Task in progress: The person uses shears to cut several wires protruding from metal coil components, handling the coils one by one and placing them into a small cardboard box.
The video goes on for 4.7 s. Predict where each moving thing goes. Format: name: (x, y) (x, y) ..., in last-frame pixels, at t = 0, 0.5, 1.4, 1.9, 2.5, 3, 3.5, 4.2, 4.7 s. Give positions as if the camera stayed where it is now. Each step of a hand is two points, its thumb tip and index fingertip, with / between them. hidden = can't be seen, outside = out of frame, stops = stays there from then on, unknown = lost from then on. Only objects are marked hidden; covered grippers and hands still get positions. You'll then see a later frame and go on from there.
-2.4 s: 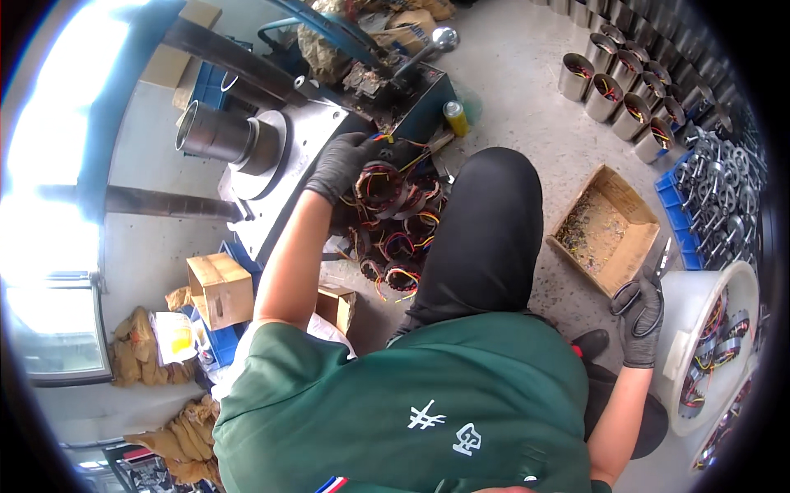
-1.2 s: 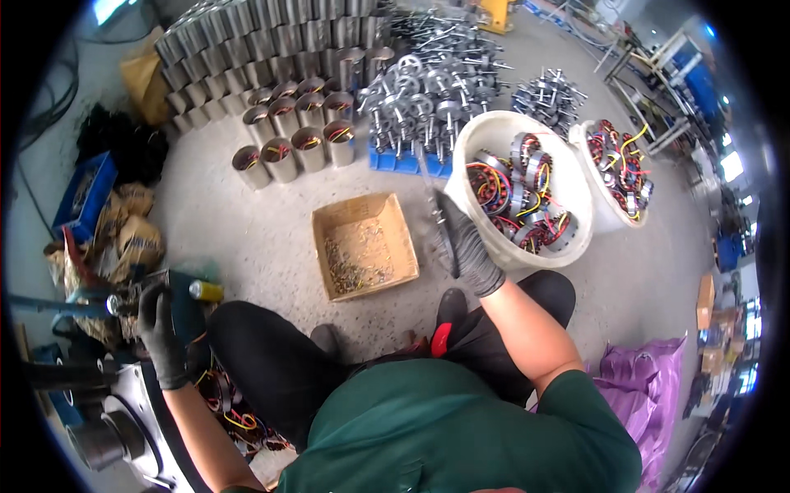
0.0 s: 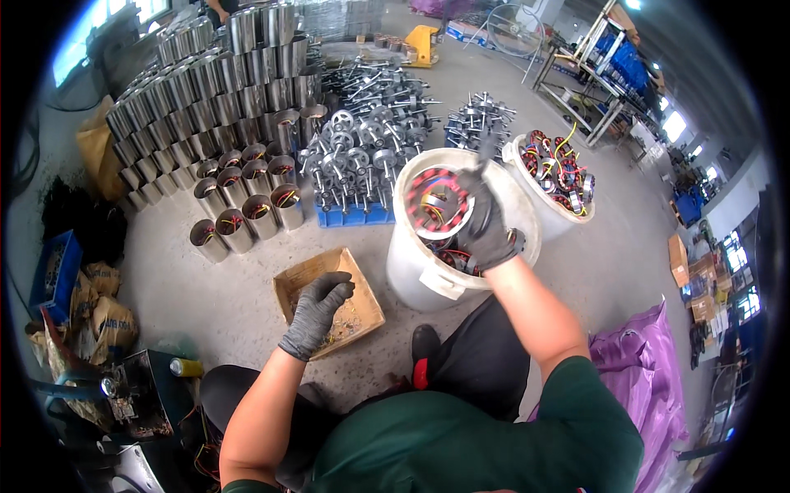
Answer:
black-handled metal shears: (480, 179) (382, 263) (367, 325) (378, 301) (364, 296) (348, 307) (354, 319) (363, 296) (366, 282)
metal coil ring with colored wires: (439, 203) (345, 293) (345, 304) (356, 287) (276, 335) (319, 325) (310, 342) (184, 367) (215, 445)
left hand: (347, 288)/(349, 279) (323, 290)/(329, 287) (342, 302)/(328, 283) (313, 279)/(321, 278) (319, 294)/(325, 301) (328, 297)/(332, 301) (335, 315)/(334, 316) (168, 316)/(180, 317) (158, 398)/(160, 399)
right hand: (459, 183)/(439, 178) (361, 276)/(363, 268) (355, 298)/(339, 305) (372, 289)/(358, 292) (356, 311)/(354, 297) (340, 326)/(337, 311) (356, 329)/(351, 330) (358, 304)/(353, 295) (359, 292)/(352, 284)

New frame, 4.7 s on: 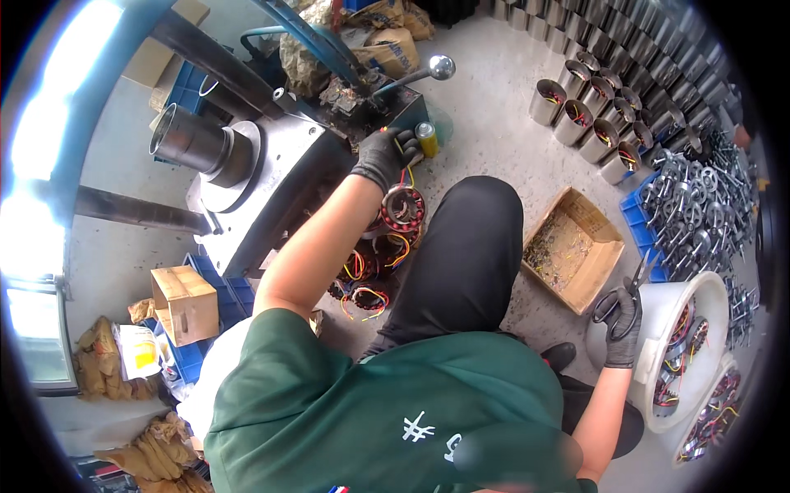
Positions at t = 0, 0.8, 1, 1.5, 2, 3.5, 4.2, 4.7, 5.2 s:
black-handled metal shears: (631, 291) (644, 296) (671, 301) (696, 322) (694, 306) (701, 322) (690, 304) (652, 287) (647, 291)
metal coil ring with colored wires: hidden hidden hidden hidden hidden (676, 323) (628, 294) (621, 268) (630, 267)
left hand: (400, 127)/(402, 129) (429, 141)/(426, 136) (489, 99)/(487, 99) (609, 217)/(607, 224) (620, 242)/(615, 241) (620, 265)/(617, 258) (625, 308)/(631, 276) (621, 246)/(623, 253) (617, 272)/(603, 280)
right hand: (623, 289)/(621, 277) (642, 294)/(640, 283) (669, 295)/(667, 287) (686, 325)/(696, 322) (684, 314)/(694, 312) (696, 311)/(697, 306) (668, 308)/(684, 281) (643, 281)/(632, 268) (631, 285)/(640, 284)

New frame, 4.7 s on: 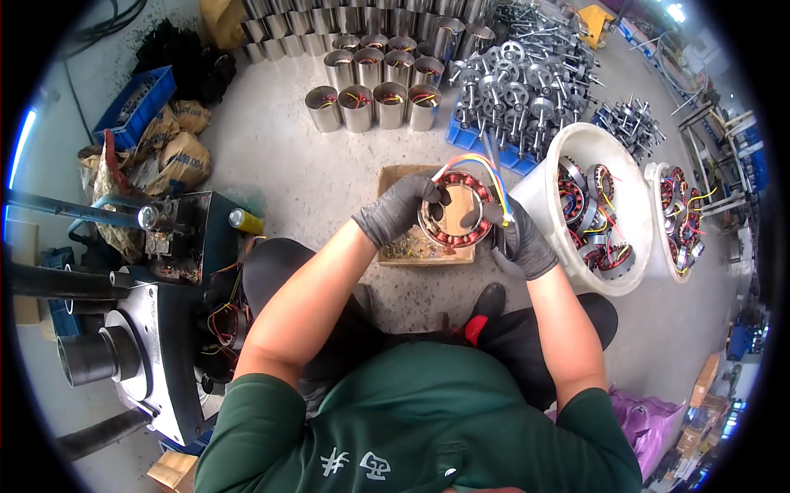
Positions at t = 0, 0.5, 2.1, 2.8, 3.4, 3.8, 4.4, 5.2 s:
black-handled metal shears: (502, 197) (506, 199) (462, 234) (490, 222) (492, 224) (473, 235) (488, 221) (462, 223)
metal coil ring with colored wires: (456, 210) (472, 195) (453, 199) (472, 201) (468, 213) (447, 246) (430, 242) (409, 233)
left hand: (437, 193)/(448, 195) (460, 210)/(457, 226) (416, 178)/(426, 187) (424, 171)/(424, 183) (427, 182)/(421, 167) (457, 221)/(469, 205) (440, 205)/(453, 208) (435, 195)/(431, 200)
right hand: (486, 203)/(470, 197) (486, 208)/(494, 199) (456, 211)/(458, 202) (483, 203)/(484, 204) (476, 214)/(479, 213) (458, 236)/(467, 226) (473, 213)/(471, 212) (457, 243)/(450, 228)

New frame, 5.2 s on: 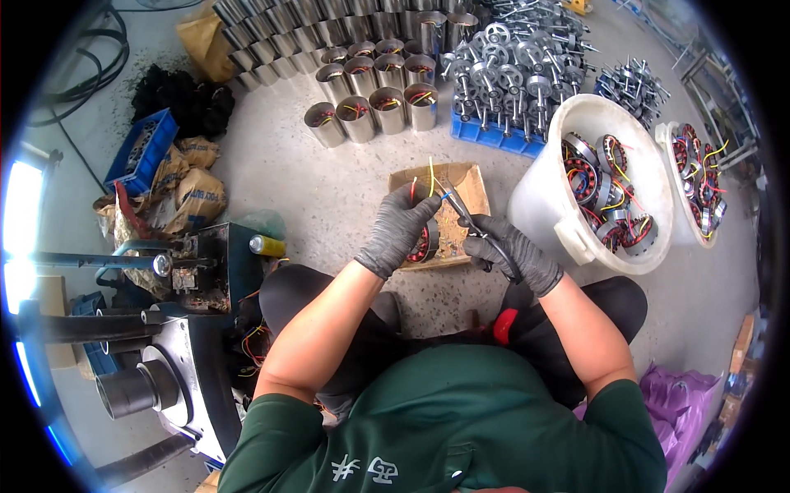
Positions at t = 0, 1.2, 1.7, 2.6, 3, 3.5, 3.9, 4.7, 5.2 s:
black-handled metal shears: (469, 222) (471, 223) (469, 242) (475, 244) (471, 245) (483, 234) (476, 234) (492, 220) (574, 176)
metal coil ring with colored wires: (418, 239) (427, 242) (428, 238) (433, 245) (428, 253) (423, 248) (344, 205) (253, 321) hidden
left hand: (438, 198)/(435, 203) (436, 210)/(443, 202) (433, 217)/(448, 214) (451, 230)/(451, 229) (453, 230)/(448, 231) (438, 223)/(440, 219) (313, 179)/(327, 154) (236, 301)/(239, 293) (275, 308)/(269, 292)
right hand: (466, 243)/(459, 228) (466, 236)/(457, 229) (466, 253)/(463, 258) (465, 248)/(463, 248) (458, 257)/(460, 248) (476, 244)/(472, 247) (469, 245)/(469, 240) (485, 224)/(478, 223) (591, 187)/(578, 168)

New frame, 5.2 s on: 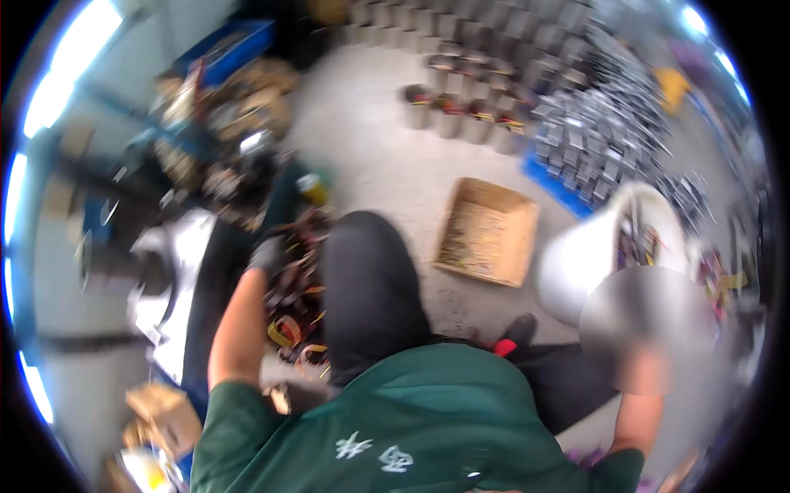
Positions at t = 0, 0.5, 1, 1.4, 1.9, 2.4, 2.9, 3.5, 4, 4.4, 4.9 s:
black-handled metal shears: (612, 244) (659, 239) (648, 225) (689, 239) (580, 233) (529, 273) (535, 255) (535, 260) (543, 271) (525, 270) (537, 273)
metal coil ring with colored wires: hidden (648, 245) (641, 245) (653, 246) (530, 242) (534, 242) (520, 243) (521, 238) (533, 239) (515, 238) (531, 238)
left hand: (299, 253)/(298, 235) (385, 135)/(393, 138) (510, 208)/(506, 208) (526, 221)/(524, 217) (525, 229)/(529, 217) (502, 201)/(502, 197) (512, 240)/(511, 208) (512, 236)/(512, 225) (513, 259)/(527, 251) (508, 249)/(509, 238) (511, 247)/(516, 247)
right hand: (627, 256)/(622, 238) (648, 246)/(658, 245) (645, 231)/(648, 234) (680, 231)/(674, 228) (566, 230)/(561, 229) (542, 246)/(522, 246) (534, 243)/(513, 247) (534, 244)/(512, 244) (539, 241)/(523, 232) (524, 242)/(510, 238) (537, 236)/(516, 233)

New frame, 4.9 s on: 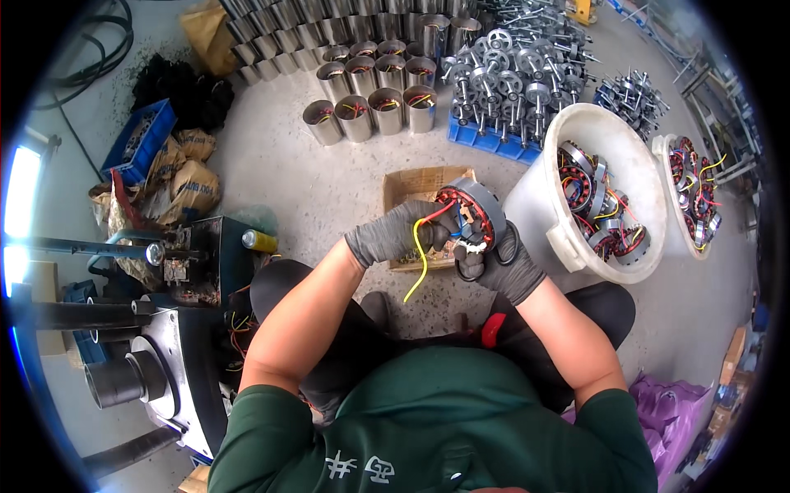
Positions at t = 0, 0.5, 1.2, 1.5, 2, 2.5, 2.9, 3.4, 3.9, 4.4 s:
black-handled metal shears: (490, 248) (481, 233) (474, 251) (493, 222) (499, 207) (477, 235) (460, 229) (465, 239) (444, 242) (453, 245)
metal coil ring with colored wires: (470, 214) (448, 224) (455, 229) (415, 255) (433, 252) (406, 239) (406, 245) (403, 241) (409, 254) (420, 248)
left hand: (447, 234)/(454, 231) (438, 243)/(451, 229) (449, 201)/(452, 203) (437, 214)/(446, 217) (446, 229)/(449, 228) (421, 215)/(425, 210) (418, 218)/(422, 211) (414, 222)/(418, 216) (417, 241)/(420, 238) (431, 222)/(434, 223)
right hand: (476, 209)/(454, 215) (467, 220)/(455, 230) (471, 235)/(461, 239) (467, 234)/(479, 213) (477, 203)/(488, 194) (466, 242)/(465, 228) (451, 236)/(447, 239) (456, 258)/(452, 246) (440, 260)/(445, 235) (444, 261)/(445, 257)

